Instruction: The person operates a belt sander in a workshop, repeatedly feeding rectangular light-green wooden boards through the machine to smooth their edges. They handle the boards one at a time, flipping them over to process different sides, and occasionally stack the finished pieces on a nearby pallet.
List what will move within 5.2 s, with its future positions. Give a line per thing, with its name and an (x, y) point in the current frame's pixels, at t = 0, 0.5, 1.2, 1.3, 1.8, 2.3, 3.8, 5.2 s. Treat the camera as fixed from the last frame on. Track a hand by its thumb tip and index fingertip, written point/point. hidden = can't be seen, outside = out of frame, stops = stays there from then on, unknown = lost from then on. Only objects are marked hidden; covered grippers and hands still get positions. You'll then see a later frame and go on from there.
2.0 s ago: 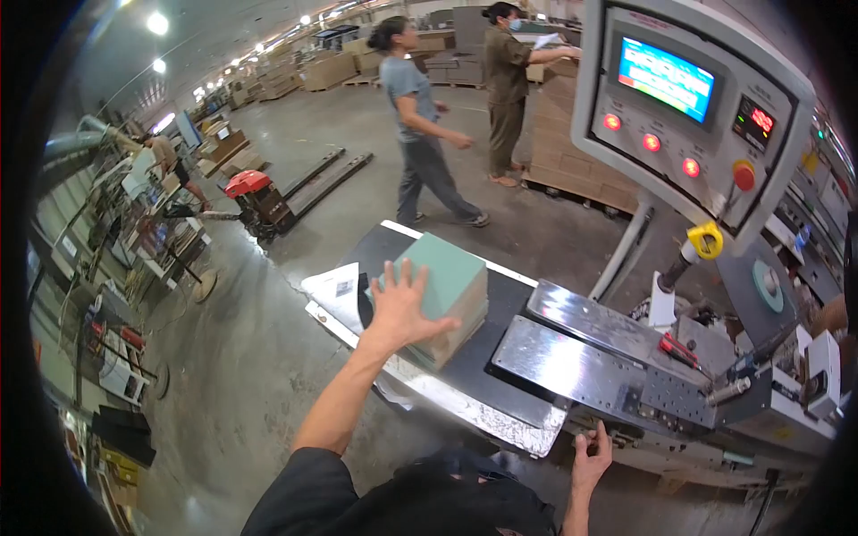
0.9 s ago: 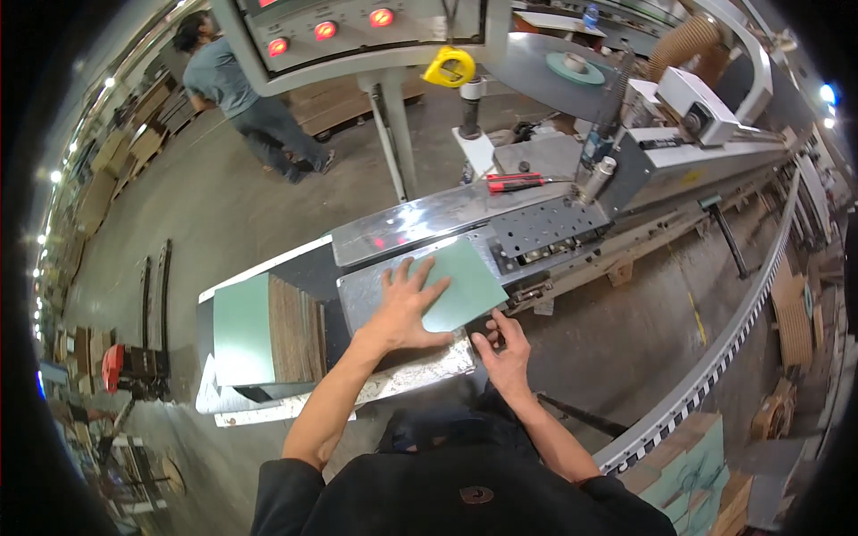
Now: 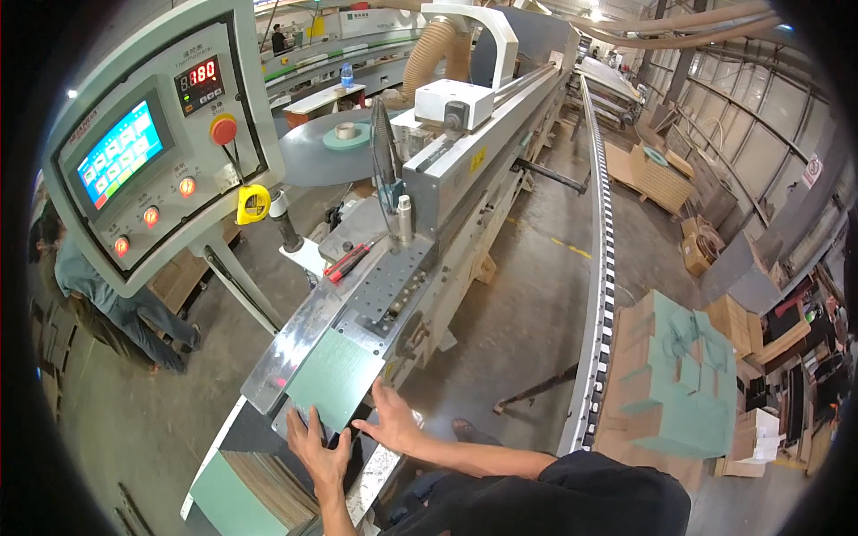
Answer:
light-green wooden board: (332, 379) (336, 377) (395, 308) (409, 299) (450, 257) hidden hidden hidden
light-green wooden board: (233, 501) (233, 501) (233, 501) (233, 501) (233, 501) (229, 492) (338, 376) (366, 338)
left hand: (345, 432)/(311, 411) (345, 436)/(319, 415) (394, 357)/(373, 336) (405, 345)/(386, 326) (442, 306)/(426, 292) (276, 490)/(222, 504) (358, 418)/(323, 396) (373, 392)/(351, 366)
right hand: (356, 420)/(380, 374) (357, 422)/(382, 373) (410, 343)/(427, 296) (416, 332)/(439, 284) (448, 282)/(454, 258) (413, 365)/(404, 345) (359, 415)/(385, 364) (381, 383)/(415, 326)

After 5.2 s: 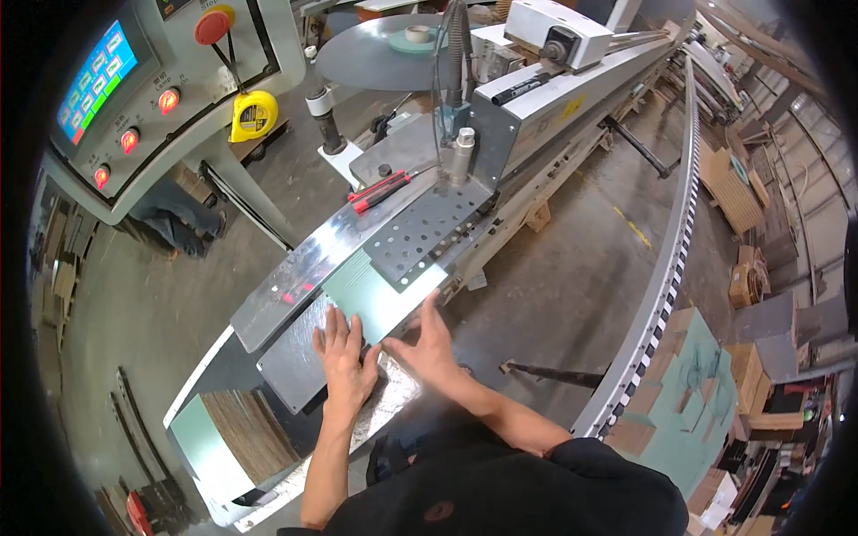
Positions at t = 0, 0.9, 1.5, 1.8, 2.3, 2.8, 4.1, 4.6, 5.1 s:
light-green wooden board: (379, 289) (504, 203) hidden hidden hidden hidden hidden hidden hidden
light-green wooden board: (209, 452) (209, 452) (209, 444) (209, 447) (277, 397) (330, 329) (327, 338) (383, 287) (475, 231)
left hand: (374, 349)/(355, 315) (458, 285)/(445, 251) (251, 426)/(195, 429) (246, 430)/(194, 428) (337, 402)/(281, 343) (367, 354)/(342, 319) (336, 383)/(308, 358) (387, 338)/(361, 305) (459, 268)/(441, 249)
right hand: (386, 341)/(441, 286) (488, 226)/(519, 193) (449, 296)/(453, 269) (444, 302)/(447, 276) (452, 312)/(452, 287) (410, 365)/(408, 333) (354, 369)/(394, 325) (411, 319)/(448, 271) (476, 256)/(507, 214)

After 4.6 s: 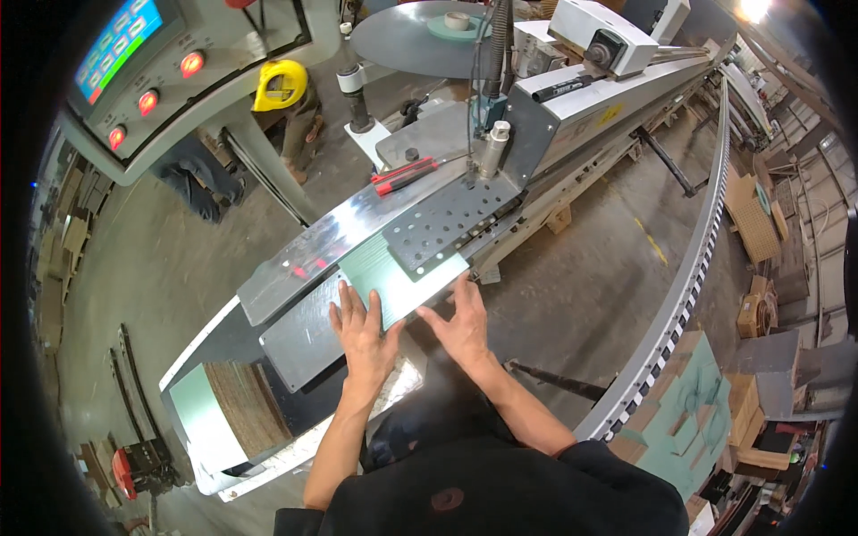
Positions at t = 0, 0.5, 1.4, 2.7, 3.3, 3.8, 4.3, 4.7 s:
light-green wooden board: (398, 275) (498, 228) (580, 175) hidden hidden hidden hidden hidden
light-green wooden board: (205, 422) (205, 422) (204, 414) (338, 326) (331, 323) (334, 320) (374, 285) (467, 238)
left hand: (395, 326)/(373, 290) (477, 263)/(460, 241) (247, 410)/(193, 404) (365, 360)/(346, 307) (323, 373)/(305, 347) (326, 373)/(309, 347) (367, 348)/(350, 320) (435, 298)/(422, 273)
right hand: (422, 309)/(465, 265) (495, 253)/(531, 214) (449, 311)/(449, 284) (394, 364)/(402, 327) (340, 363)/(391, 319) (343, 366)/(395, 324) (384, 340)/(440, 289) (450, 289)/(506, 239)

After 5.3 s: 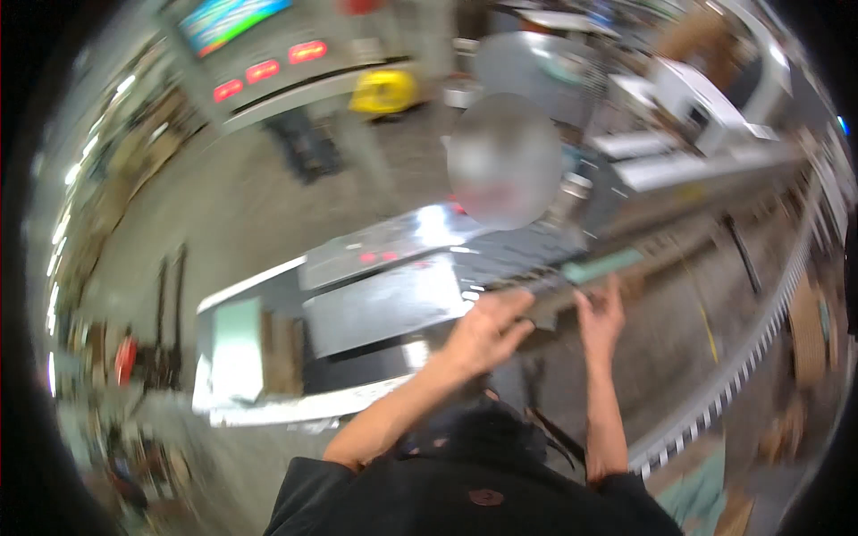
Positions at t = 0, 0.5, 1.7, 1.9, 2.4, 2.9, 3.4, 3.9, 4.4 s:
light-green wooden board: (602, 265) (647, 256) hidden hidden hidden hidden hidden hidden hidden
light-green wooden board: (237, 348) (242, 336) (386, 302) (389, 303) (390, 303) (415, 295) (510, 285) (582, 273) (642, 258)
left hand: (524, 328)/(526, 296) (278, 354)/(228, 333) (389, 347)/(378, 306) (374, 347)/(362, 312) (370, 347)/(361, 317) (390, 344)/(385, 314) (476, 322)/(471, 290) (546, 302)/(543, 277) (279, 335)/(239, 311)
right hand: (577, 296)/(607, 274) (492, 340)/(499, 316) (397, 357)/(440, 330) (385, 350)/(441, 330) (383, 347)/(444, 330) (405, 343)/(468, 322) (490, 320)/(553, 292) (563, 293)/(610, 270) (517, 346)/(528, 327)

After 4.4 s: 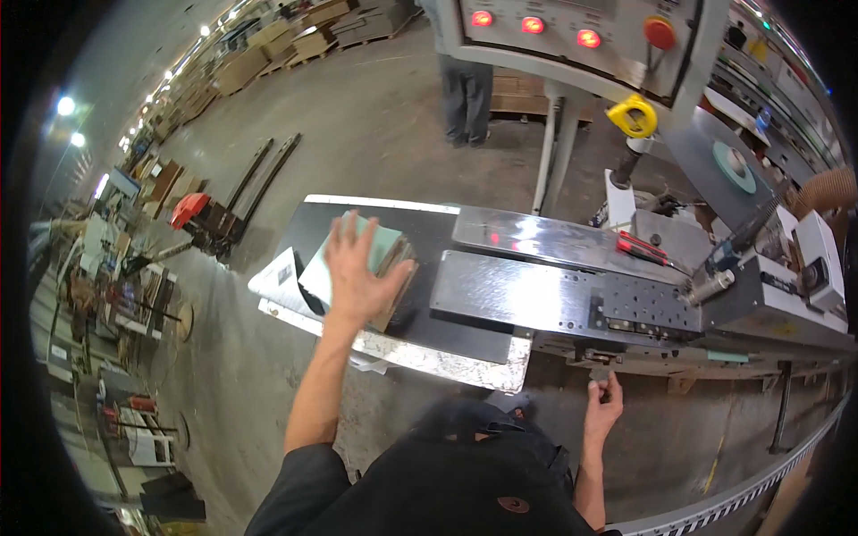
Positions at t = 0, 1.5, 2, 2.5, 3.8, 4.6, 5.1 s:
light-green wooden board: (351, 261) (512, 290) (506, 292) (514, 289) (714, 351) (791, 394) (791, 394)
light-green wooden board: hidden (357, 262) (357, 262) (357, 262) hidden hidden (392, 238)
left hand: (408, 268)/(379, 226) (486, 322)/(496, 281) (454, 315)/(465, 287) (454, 318)/(468, 291) (632, 350)/(643, 326) (371, 273)/(346, 232) (385, 290)/(373, 229)
right hand: (595, 382)/(611, 370) (490, 348)/(534, 333) (469, 323)/(535, 332) (469, 323)/(535, 334) (643, 353)/(689, 354) (548, 362)/(572, 347) (537, 366)/(561, 353)

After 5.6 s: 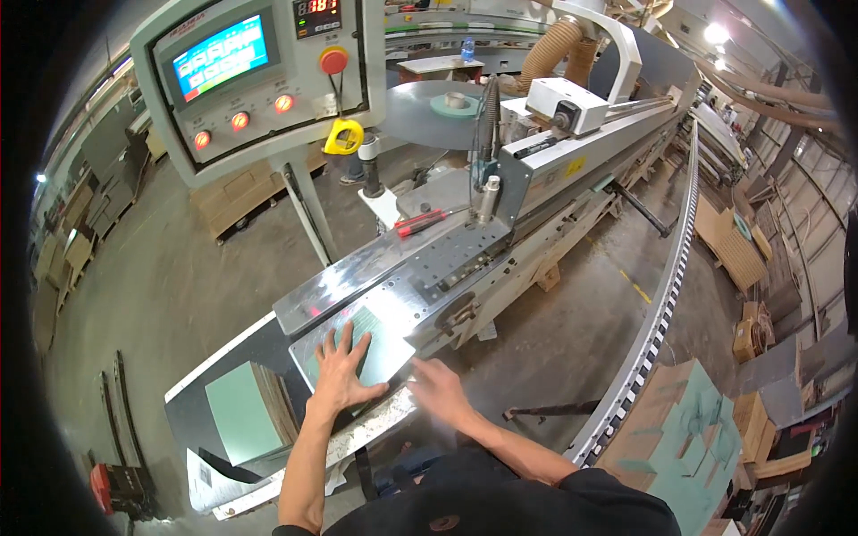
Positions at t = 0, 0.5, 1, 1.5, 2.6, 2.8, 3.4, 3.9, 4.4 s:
light-green wooden board: (362, 351) (353, 331) (354, 335) (355, 333) (479, 269) (502, 263) (549, 230) hidden hidden
light-green wooden board: (243, 413) (243, 413) (243, 413) (243, 413) (243, 413) (243, 413) (243, 413) (247, 409) (305, 367)
left hand: (382, 389)/(366, 337) (356, 375)/(333, 341) (340, 388)/(323, 359) (338, 388)/(324, 359) (457, 311)/(448, 288) (480, 295)/(471, 275) (297, 370)/(261, 352) (288, 431)/(226, 423) (327, 418)/(283, 368)
right hand: (410, 384)/(414, 359) (369, 383)/(401, 345) (356, 380)/(401, 345) (355, 382)/(401, 346) (467, 307)/(505, 267) (488, 293)/(521, 258) (483, 326)/(490, 306) (428, 354)/(428, 329) (420, 367)/(423, 339)

